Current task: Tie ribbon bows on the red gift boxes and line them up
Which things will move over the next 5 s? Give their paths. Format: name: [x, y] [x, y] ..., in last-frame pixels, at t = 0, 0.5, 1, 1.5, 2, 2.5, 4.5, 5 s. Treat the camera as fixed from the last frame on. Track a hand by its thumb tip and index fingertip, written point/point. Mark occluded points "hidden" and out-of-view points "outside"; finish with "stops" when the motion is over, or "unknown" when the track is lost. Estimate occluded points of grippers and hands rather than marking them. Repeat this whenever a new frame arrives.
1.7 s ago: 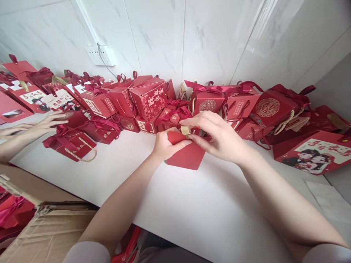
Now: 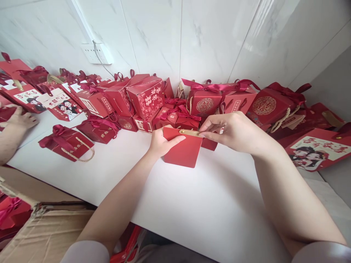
red gift box with gold strap and window: [183, 148] [183, 148] [182, 148] [183, 148] [182, 148] [179, 145] [162, 123] [169, 146]
left hand: [183, 138]/[175, 136] [183, 134]/[181, 132] [183, 135]/[181, 134] [184, 135]/[185, 133] [182, 135]/[179, 134] [180, 130]/[178, 130] [155, 120]/[170, 121] [140, 114]/[165, 118]
right hand: [202, 134]/[202, 135] [198, 136]/[190, 130] [194, 136]/[185, 135] [193, 137]/[187, 136] [191, 138]/[193, 140] [189, 132]/[189, 134] [183, 148]/[178, 126] [182, 156]/[183, 146]

